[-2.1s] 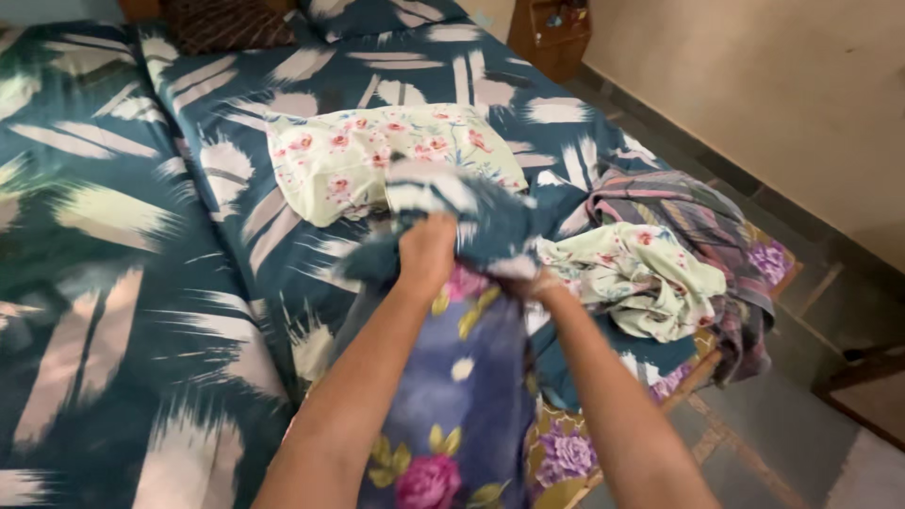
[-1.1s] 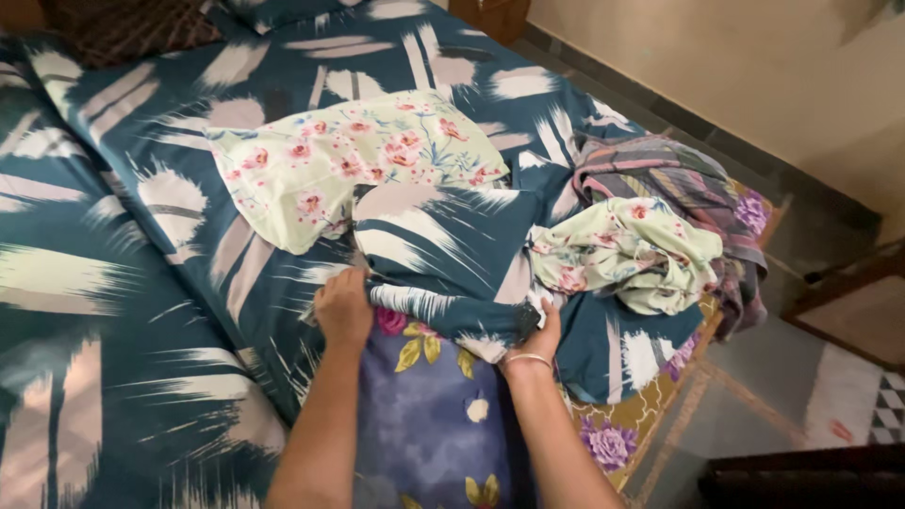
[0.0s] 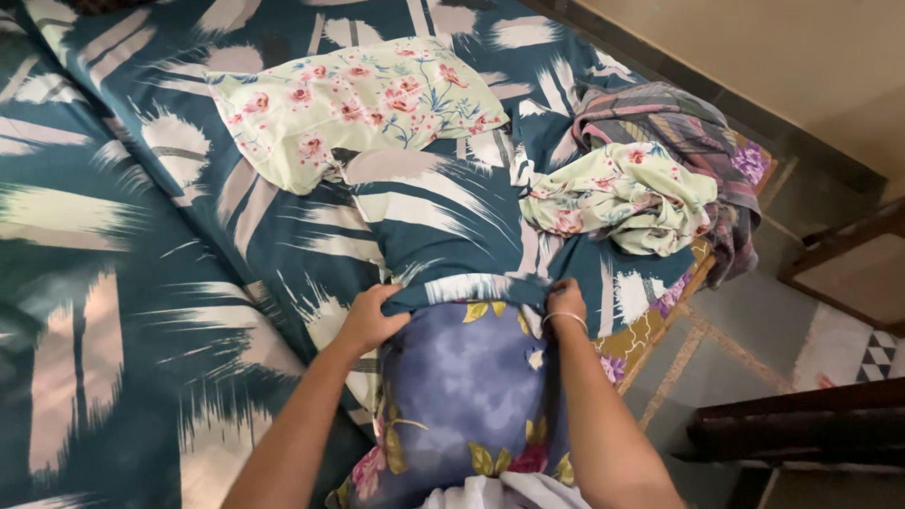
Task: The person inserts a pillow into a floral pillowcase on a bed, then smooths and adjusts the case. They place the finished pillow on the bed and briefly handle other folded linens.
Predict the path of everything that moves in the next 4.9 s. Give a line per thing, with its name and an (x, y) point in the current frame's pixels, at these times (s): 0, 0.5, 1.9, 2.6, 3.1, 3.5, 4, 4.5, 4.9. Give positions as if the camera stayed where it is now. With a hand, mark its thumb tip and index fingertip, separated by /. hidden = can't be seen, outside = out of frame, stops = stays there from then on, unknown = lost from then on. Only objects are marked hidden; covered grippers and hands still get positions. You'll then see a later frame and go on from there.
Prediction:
blue floral pillow: (467, 396) (475, 359) (498, 370) (487, 385) (514, 375) (515, 365) (515, 374) (537, 376) (561, 412)
teal brushstroke-pattern pillowcase: (452, 233) (465, 190) (497, 177) (491, 189) (522, 191) (536, 196) (532, 218) (535, 225) (538, 246)
left hand: (406, 316)/(401, 288) (463, 245)/(456, 222) (518, 248)/(529, 236) (572, 274)/(556, 265) (576, 302)/(587, 282) (487, 255)/(481, 234) (507, 355)/(500, 342) (525, 324)/(525, 281) (579, 355)/(557, 351)
right hand: (554, 294)/(557, 287) (543, 279)/(552, 250) (504, 276)/(519, 262) (488, 268)/(488, 257) (532, 269)/(530, 256) (540, 281)/(546, 265) (533, 294)/(528, 293) (582, 278)/(576, 273) (582, 306)/(579, 284)

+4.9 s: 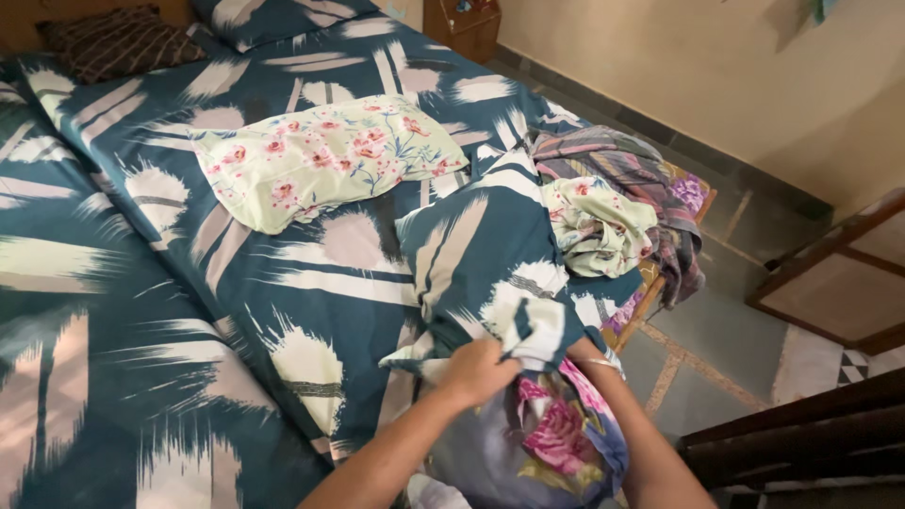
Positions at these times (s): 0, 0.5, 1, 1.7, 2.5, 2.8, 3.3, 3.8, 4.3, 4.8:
blue floral pillow: (523, 431) (492, 419) (416, 379) (414, 367) (474, 300) (469, 303) (482, 298) (471, 337) (470, 341) (483, 332)
teal brushstroke-pattern pillowcase: (488, 269) (471, 219) (465, 241) (478, 243) (506, 158) (489, 174) (502, 161) (501, 201) (530, 198) (541, 188)
left hand: (523, 363)/(505, 363) (546, 348)/(554, 328) (452, 295)/(456, 273) (410, 283)/(389, 280) (498, 243)/(465, 235) (491, 276)/(457, 218) (515, 289)/(505, 220) (507, 265)/(505, 244) (512, 277)/(520, 269) (481, 239)/(483, 223)
right hand: (537, 325)/(534, 305) (516, 312)/(508, 303) (471, 295)/(463, 288) (420, 307)/(407, 297) (531, 264)/(516, 265) (537, 218)/(524, 206) (544, 222)/(558, 197) (485, 283)/(495, 295) (479, 313)/(488, 302) (520, 304)/(525, 288)

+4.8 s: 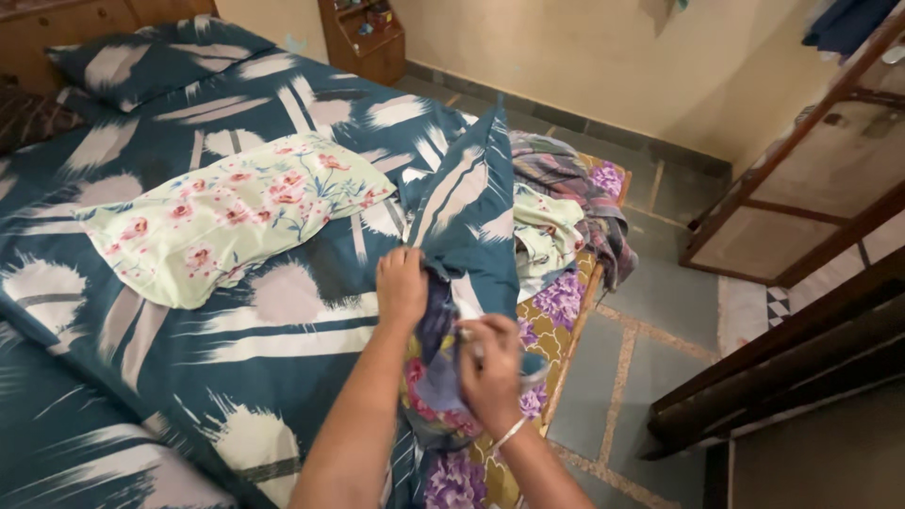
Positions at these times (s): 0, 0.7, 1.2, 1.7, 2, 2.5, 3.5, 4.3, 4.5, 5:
blue floral pillow: (441, 368) (447, 389) (425, 377) (389, 403) (389, 399) (339, 412) (447, 375) (425, 396) (424, 399) (436, 393)
teal brushstroke-pattern pillowcase: (470, 212) (455, 225) (433, 226) (388, 268) (382, 271) (399, 281) (423, 244) (433, 268) (433, 272) (441, 260)
left hand: (422, 270)/(422, 255) (429, 327)/(421, 314) (457, 272)/(461, 257) (375, 336)/(377, 310) (339, 316)/(338, 311) (453, 358)/(451, 356) (423, 282)/(423, 291) (397, 334)/(387, 290) (390, 322)/(390, 288) (403, 305)/(404, 287)
right hand: (471, 333)/(473, 317) (462, 314)/(512, 272) (499, 311)/(515, 287) (453, 349)/(446, 347) (400, 373)/(406, 344) (400, 376)/(407, 370) (485, 276)/(472, 273) (469, 288)/(451, 281) (457, 285)/(437, 278) (465, 285)/(446, 275)

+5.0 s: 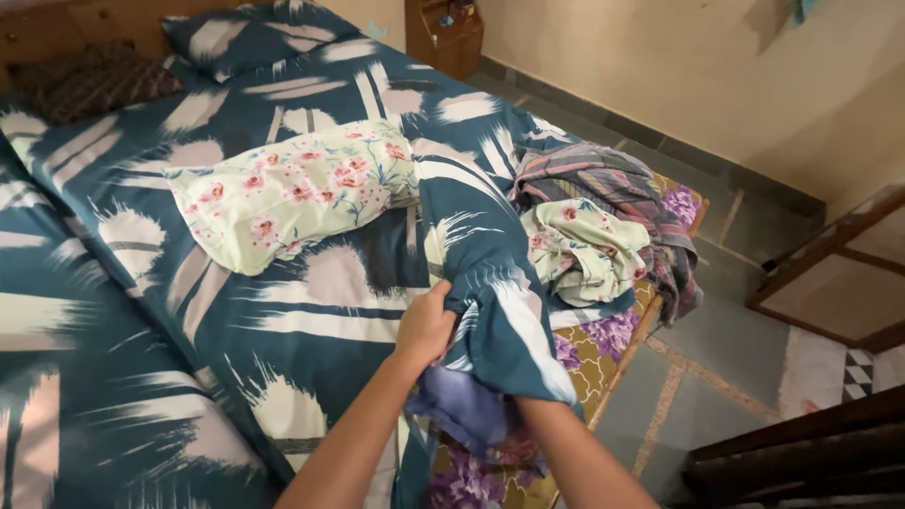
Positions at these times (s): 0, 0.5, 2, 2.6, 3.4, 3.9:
blue floral pillow: (467, 403) (417, 431) hidden hidden hidden hidden
teal brushstroke-pattern pillowcase: (492, 269) (451, 302) (443, 326) (442, 312) (438, 300) (399, 297)
left hand: (447, 308)/(449, 289) (377, 366)/(375, 354) (382, 446)/(357, 448) (363, 392)/(374, 385) (338, 355)/(364, 323) (439, 364)/(460, 358)
right hand: (513, 298)/(494, 285) (449, 331)/(440, 322) (518, 427)/(530, 412) (518, 375)/(514, 361) (523, 321)/(506, 309) (465, 325)/(454, 312)

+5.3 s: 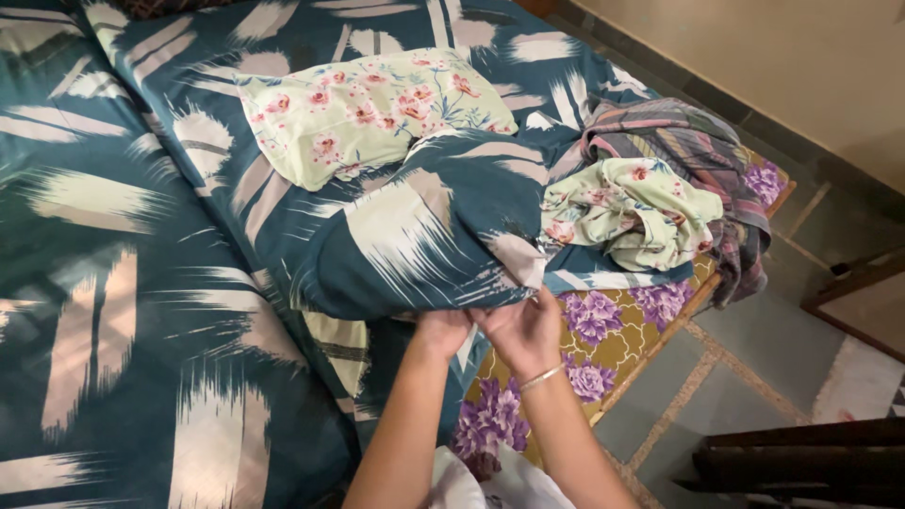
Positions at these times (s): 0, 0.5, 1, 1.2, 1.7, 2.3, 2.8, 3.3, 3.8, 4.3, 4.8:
teal brushstroke-pattern pillowcase: (436, 226) (446, 232) (477, 208) (491, 202) (513, 193) (505, 212) (503, 203) (455, 220) (458, 238) (508, 154) (506, 241)
left hand: (447, 277)/(465, 265) (441, 302)/(467, 282) (377, 272)/(417, 261) (389, 243)/(431, 226) (415, 233)/(441, 208) (391, 227)/(409, 208) (396, 201)/(401, 186) (418, 212)/(427, 209) (420, 202)/(429, 195) (546, 240)/(542, 236) (520, 293)/(519, 273)
right hand: (529, 277)/(502, 257) (558, 264)/(529, 239) (598, 243)/(586, 223) (598, 265)/(546, 234) (583, 227)/(562, 207) (636, 235)/(589, 194) (590, 239)/(570, 218) (624, 301)/(607, 297) (479, 265)/(504, 242) (549, 284)/(525, 257) (613, 347)/(632, 346)

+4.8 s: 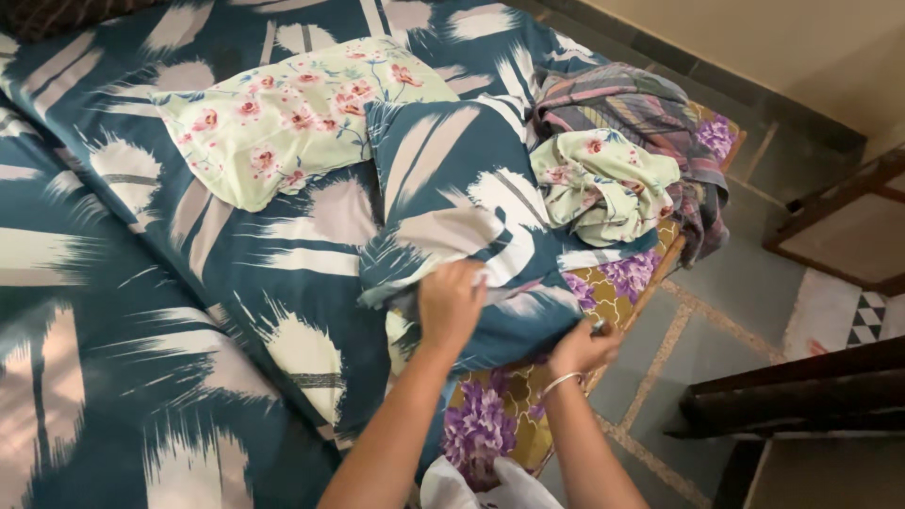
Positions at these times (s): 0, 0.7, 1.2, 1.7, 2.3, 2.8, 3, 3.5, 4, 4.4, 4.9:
teal brushstroke-pattern pillowcase: (467, 233) (470, 236) (471, 225) (480, 215) (461, 241) (462, 234) (455, 227) (434, 209) (465, 143) (436, 125) (392, 136)
left hand: (486, 288)/(483, 268) (442, 301)/(435, 294) (443, 316)/(430, 308) (474, 321)/(462, 312) (459, 340)/(450, 329) (484, 304)/(484, 295) (502, 294)/(489, 303) (521, 302)/(526, 295) (331, 239)/(338, 220) (405, 223)/(422, 230) (440, 217)/(435, 205)
right hand: (588, 323)/(606, 318) (432, 376)/(414, 349) (459, 304)/(460, 290) (450, 228)/(455, 208) (459, 386)/(443, 369) (523, 350)/(550, 298) (508, 343)/(519, 297) (483, 268)/(481, 270) (479, 132)/(478, 129) (454, 118)/(456, 109) (439, 144)/(444, 125)

